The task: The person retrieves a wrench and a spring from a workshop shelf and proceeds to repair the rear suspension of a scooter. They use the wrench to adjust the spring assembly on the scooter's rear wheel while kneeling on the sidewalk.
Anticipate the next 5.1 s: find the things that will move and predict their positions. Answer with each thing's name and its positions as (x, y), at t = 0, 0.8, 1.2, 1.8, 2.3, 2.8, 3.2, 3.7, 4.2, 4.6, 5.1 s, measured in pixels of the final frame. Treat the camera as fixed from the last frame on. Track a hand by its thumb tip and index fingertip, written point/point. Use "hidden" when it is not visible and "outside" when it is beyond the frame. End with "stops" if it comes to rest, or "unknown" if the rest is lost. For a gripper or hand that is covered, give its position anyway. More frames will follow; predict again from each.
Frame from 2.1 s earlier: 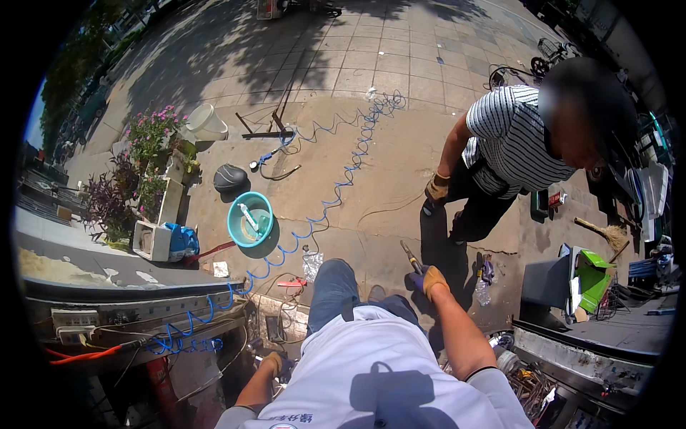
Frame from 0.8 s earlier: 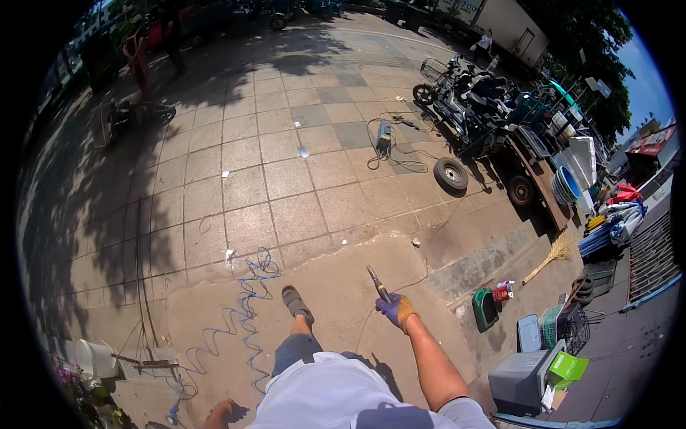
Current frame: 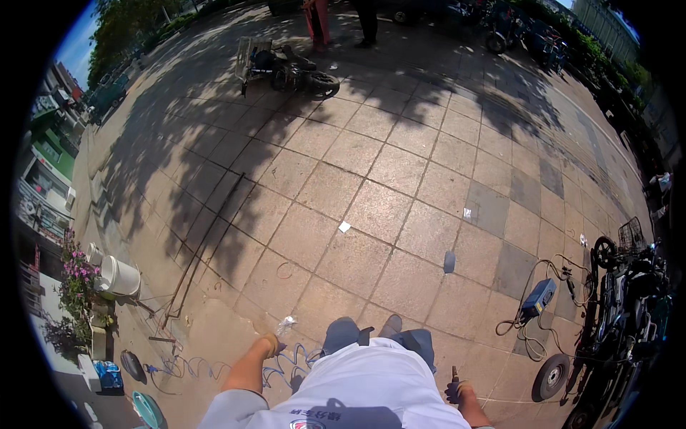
pliers with black and yellow handles: (454, 381) (453, 163) (438, 97) (409, 67) (391, 51) (385, 48) (375, 43) (344, 28) (326, 32) (319, 28) (315, 27)
silver hooked spring: hidden (336, 113) (328, 83) (320, 57) hidden hidden hidden hidden hidden hidden (314, 42)
left hand: (285, 347)/(275, 353) (336, 112)/(330, 117) (331, 161)/(329, 166) (321, 56)/(317, 60) (335, 81)/(334, 85) (314, 52)/(313, 54) (330, 55)/(331, 56) (323, 51)/(326, 53) (330, 44)/(333, 44) (338, 41)/(341, 40) (314, 41)/(317, 41)
right hand: (439, 392)/(439, 396) (451, 205)/(454, 210) (435, 90)/(436, 95) (412, 87)/(415, 90) (389, 45)/(390, 47) (380, 42)/(382, 43) (371, 37)/(373, 38) (342, 24)/(344, 25) (325, 27)/(328, 28) (318, 23)/(321, 23) (314, 22)/(316, 23)

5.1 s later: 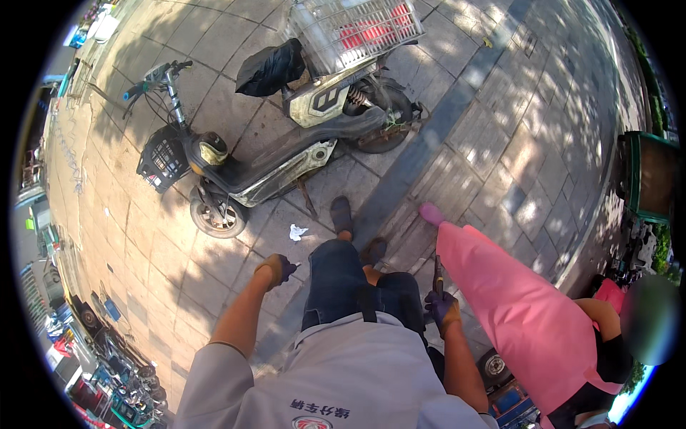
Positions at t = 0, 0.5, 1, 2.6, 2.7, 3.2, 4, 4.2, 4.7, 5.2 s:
pliers with black and yellow handles: (438, 281) (411, 259) (466, 266) hidden hidden (388, 195) stops
silver hooked spring: (295, 265) (276, 291) (350, 272) (397, 176) (398, 175) (411, 160) (423, 164) (422, 161) (418, 156) (392, 154)
left hand: (294, 267)/(287, 276) (274, 302)/(271, 302) (351, 278)/(341, 280) (395, 180)/(394, 186) (395, 179)/(393, 184) (394, 162)/(402, 166) (426, 171)/(423, 165) (420, 174)/(419, 163) (426, 158)/(424, 157) (399, 159)/(396, 155)
right hand: (432, 294)/(430, 298) (414, 265)/(410, 271) (469, 268)/(463, 277) (405, 174)/(396, 178) (405, 171)/(396, 175) (417, 158)/(410, 158) (440, 161)/(433, 165) (434, 164)/(430, 169) (428, 158)/(423, 162) (383, 176)/(388, 177)

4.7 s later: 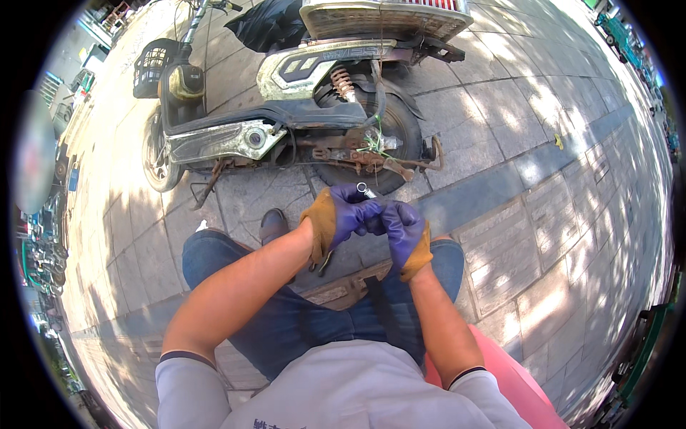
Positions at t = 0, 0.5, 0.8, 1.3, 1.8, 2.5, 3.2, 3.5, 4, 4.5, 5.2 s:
pliers with black and yellow handles: (323, 263) (323, 263) (324, 259) (327, 252) (330, 244) (368, 143) (375, 176) (374, 171) (382, 168) (375, 164) (380, 162)
silver hooked spring: (369, 193) (286, 127) (263, 161) (262, 166) (268, 127) (338, 115) (346, 145) (355, 131) hidden hidden hidden
left hand: (381, 204)/(381, 204) (289, 137)/(296, 137) (262, 174)/(265, 171) (260, 178)/(263, 164) (267, 133)/(277, 125) (333, 128)/(337, 116) (351, 150)/(347, 147) (362, 139)/(354, 140) (376, 147)/(364, 149) (355, 175)/(351, 161) (366, 168)/(358, 160)
right hand: (385, 205)/(375, 212) (325, 224)/(333, 232) (320, 223)/(329, 221) (345, 242)/(350, 241) (330, 255)/(328, 255) (377, 187)/(368, 169) (374, 189)/(385, 192) (385, 178)/(394, 173) (400, 179)/(404, 170) (391, 177)/(396, 166) (393, 175)/(397, 166)

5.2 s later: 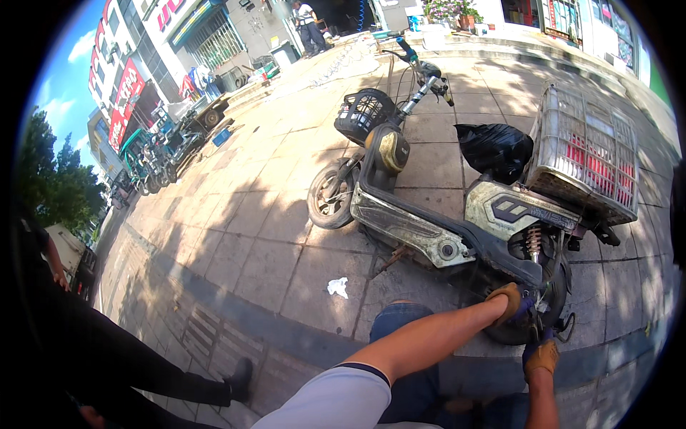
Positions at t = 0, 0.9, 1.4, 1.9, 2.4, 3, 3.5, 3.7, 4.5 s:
pliers with black and yellow handles: (535, 325) (515, 304) (453, 375) hidden hidden (450, 379) stops
silver hooked spring: hidden (504, 286) (519, 286) hidden hidden (527, 275) (576, 336) (558, 343) (517, 334)
silver hooked spring: hidden hidden hidden hidden hidden (503, 268) (499, 285) (498, 293) hidden
left hand: (506, 316)/(503, 305) (500, 295)/(496, 289) (531, 273)/(526, 290) (507, 277)/(500, 274) (434, 253)/(436, 256) (511, 272)/(519, 263) (531, 254)/(538, 252) (522, 273)/(528, 272) (521, 338)/(520, 342)
right hand: (534, 336)/(539, 329) (522, 331)/(528, 318) (465, 361)/(466, 362) (489, 305)/(492, 286) (466, 301)/(464, 285) (512, 292)/(506, 284) (570, 343)/(559, 339) (549, 352)/(540, 348) (517, 356)/(514, 356)

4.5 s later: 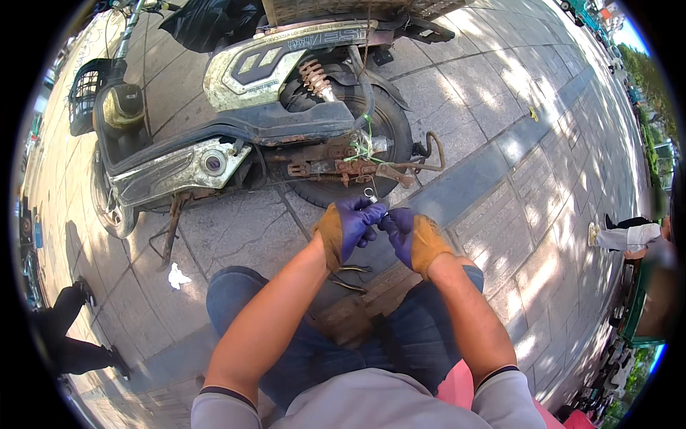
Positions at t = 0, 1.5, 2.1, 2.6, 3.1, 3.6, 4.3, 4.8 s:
silver hooked spring: (373, 199) (381, 168) (381, 148) (336, 137) (374, 160) (378, 165) (374, 160) (358, 159)
rusty scooter kickstand: (416, 166) (417, 162) (418, 162) (413, 163) (407, 156) (411, 159) (408, 154) (408, 153)
left hand: (380, 205)/(384, 207) (387, 169)/(389, 170) (386, 151)/(394, 151) (337, 134)/(347, 138) (376, 161)/(381, 166) (381, 166)/(386, 170) (380, 158)/(383, 163) (365, 158)/(367, 168)
right hand: (393, 225)/(390, 224) (431, 145)/(434, 156) (434, 147)/(438, 156) (415, 158)/(422, 167) (409, 147)/(405, 154) (411, 153)/(405, 160) (411, 150)/(406, 151) (411, 150)/(406, 154)

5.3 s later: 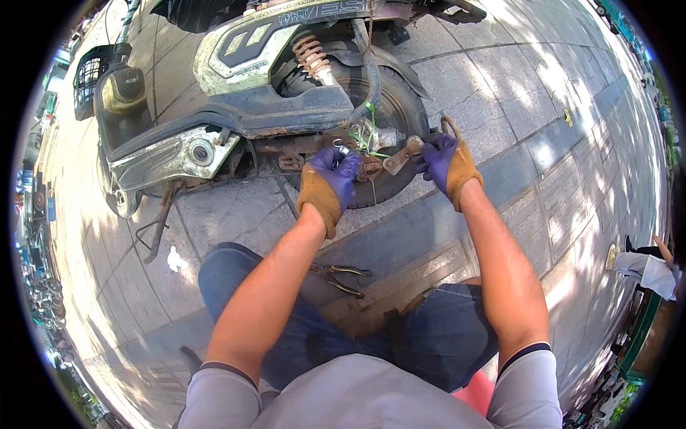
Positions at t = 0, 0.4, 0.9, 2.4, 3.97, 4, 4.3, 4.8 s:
silver hooked spring: (344, 150) (365, 167) (367, 161) (375, 163) (395, 158) (396, 158) (397, 159) (383, 155)
rusty scooter kickstand: (421, 149) (421, 151) (420, 150) (421, 155) (429, 152) (429, 152) (439, 154) (439, 154)
left hand: (357, 158)/(358, 160) (370, 173)/(364, 172) (370, 168)/(363, 165) (389, 168)/(390, 179) (392, 143)/(399, 162) (391, 143)/(399, 162) (390, 145)/(402, 161) (395, 165)/(400, 177)
right hand: (427, 147)/(422, 152) (425, 145)/(424, 148) (425, 147)/(422, 153) (421, 156)/(421, 154) (419, 157)/(415, 141) (418, 159)/(413, 141) (414, 167)/(403, 152) (407, 159)/(404, 155)

